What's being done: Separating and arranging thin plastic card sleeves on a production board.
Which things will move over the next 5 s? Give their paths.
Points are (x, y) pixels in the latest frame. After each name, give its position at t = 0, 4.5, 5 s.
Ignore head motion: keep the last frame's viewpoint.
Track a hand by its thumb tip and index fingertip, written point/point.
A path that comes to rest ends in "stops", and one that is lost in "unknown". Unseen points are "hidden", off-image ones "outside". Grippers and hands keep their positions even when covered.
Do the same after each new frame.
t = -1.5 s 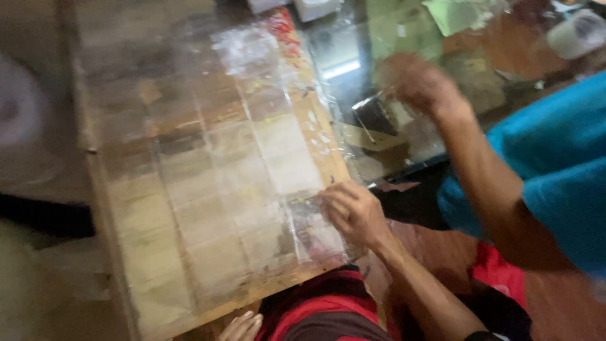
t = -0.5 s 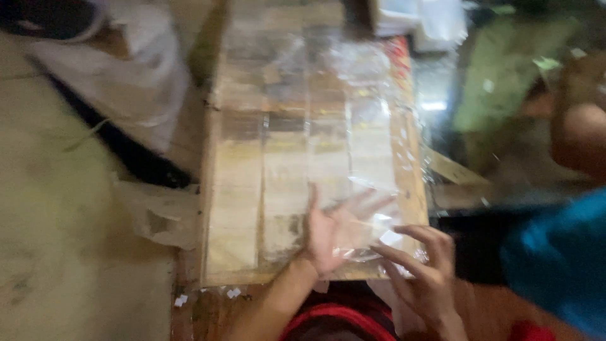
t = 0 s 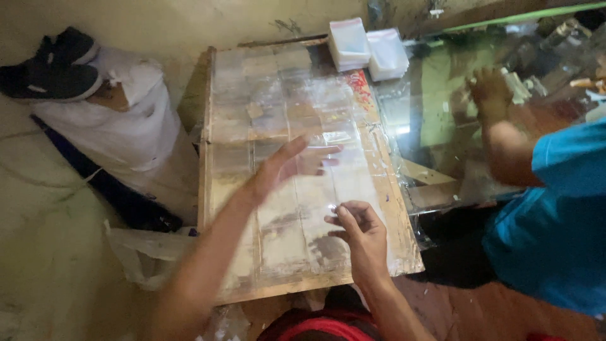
left hand: (305, 138)/(333, 136) (316, 285)/(323, 260) (315, 273)/(307, 279)
right hand: (341, 210)/(342, 210) (433, 178)/(434, 165) (426, 212)/(433, 197)

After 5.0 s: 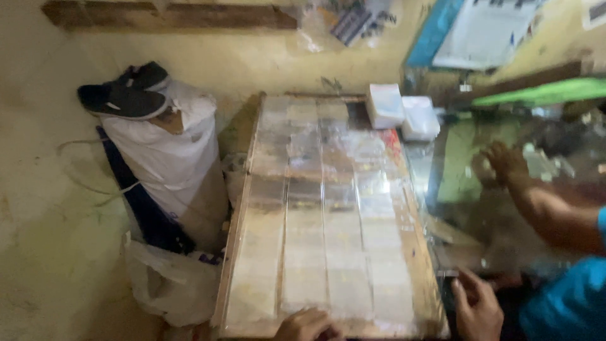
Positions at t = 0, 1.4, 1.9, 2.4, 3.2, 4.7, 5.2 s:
clear plastic sleeve: hidden (473, 197) (384, 275) (384, 267) (377, 178) (307, 145) (305, 159)
right hand: (456, 284)/(463, 270) (473, 215)/(476, 209) (411, 282)/(411, 273) (405, 284)/(405, 283) (390, 203)/(391, 198) (310, 154)/(309, 148) (372, 215)/(370, 201)

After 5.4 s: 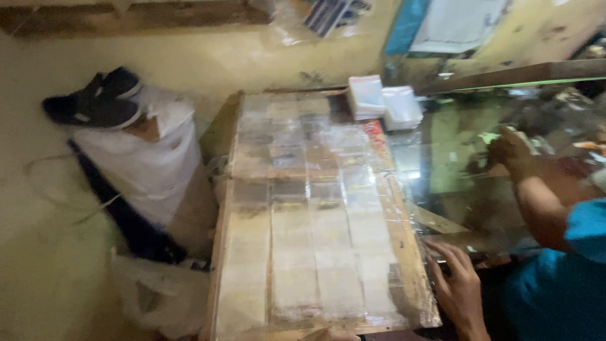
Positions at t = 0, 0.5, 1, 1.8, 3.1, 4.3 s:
clear plastic sleeve: hidden hidden hidden (415, 187) (325, 231) (294, 200)
right hand: (429, 259)/(427, 243) (433, 315)/(432, 301) (416, 283)/(415, 275) (419, 209)/(422, 204) (337, 266)/(340, 262) (311, 177)/(310, 167)

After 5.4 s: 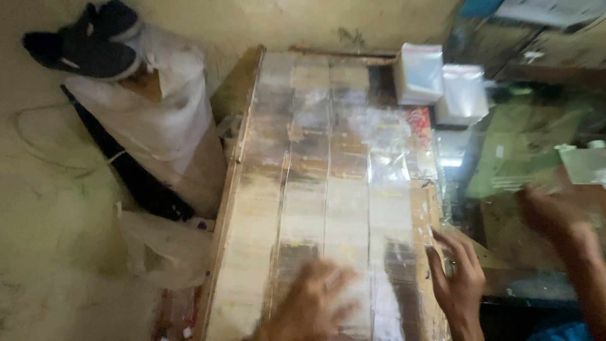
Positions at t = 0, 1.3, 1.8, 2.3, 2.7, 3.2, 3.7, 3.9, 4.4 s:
clear plastic sleeve: hidden (525, 221) (386, 328) (385, 274) (363, 291) (308, 228) (307, 211) (303, 226) (303, 226)
left hand: (333, 285)/(348, 270) outside (339, 271)/(397, 278) (391, 302)/(395, 249) (351, 306)/(349, 295) (300, 294)/(282, 272) (316, 257)/(306, 230) (320, 260)/(311, 233) (321, 259)/(311, 231)
right hand: (430, 246)/(433, 232) (519, 255)/(524, 254) outside (383, 337)/(384, 327) (388, 317)/(384, 306) (329, 210)/(327, 194) (331, 184)/(328, 160) (390, 229)/(390, 210) (453, 311)/(456, 293)

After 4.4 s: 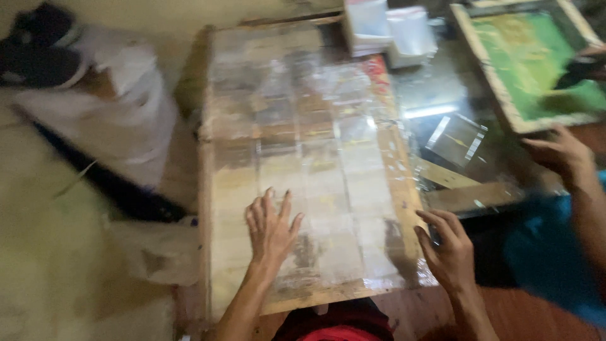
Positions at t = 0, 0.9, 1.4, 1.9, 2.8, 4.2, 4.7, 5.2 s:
clear plastic sleeve: (457, 139) (467, 165) (359, 264) (346, 272) (280, 216) (283, 227) stops
clear plastic sleeve: hidden hidden hidden hidden (423, 140) (400, 252) (354, 266) (343, 263)
left hand: (300, 216)/(286, 193) (373, 244)/(383, 235) (319, 226)/(362, 215) (321, 273)/(316, 252) (296, 255)/(280, 233) (344, 226)/(386, 234) (322, 244)/(360, 222) (339, 255)/(335, 233)
right hand: (419, 229)/(419, 213) (458, 179)/(455, 177) (397, 291)/(393, 267) (375, 276)/(370, 269) (291, 179)/(284, 163) (420, 263)/(417, 260) (371, 288)/(370, 283) (358, 283)/(361, 280)

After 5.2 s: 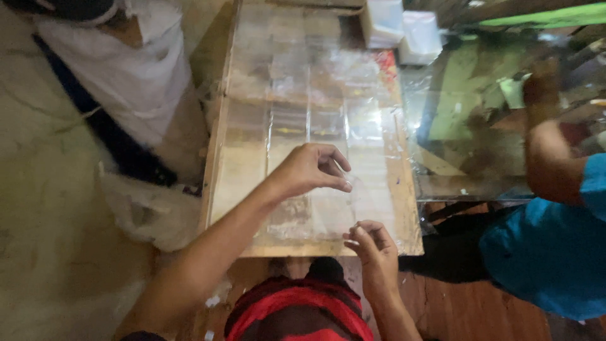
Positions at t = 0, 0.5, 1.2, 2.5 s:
clear plastic sleeve: (348, 204) (284, 220) (289, 208) (289, 208)
clear plastic sleeve: hidden hidden (449, 127) (361, 180)
left hand: (349, 190)/(346, 174) (279, 267)/(268, 246) (294, 257)/(290, 230) (320, 152)/(368, 147)
right hand: (356, 231)/(358, 229) (307, 195)/(302, 188) (379, 188)/(375, 178) (384, 219)/(383, 205)

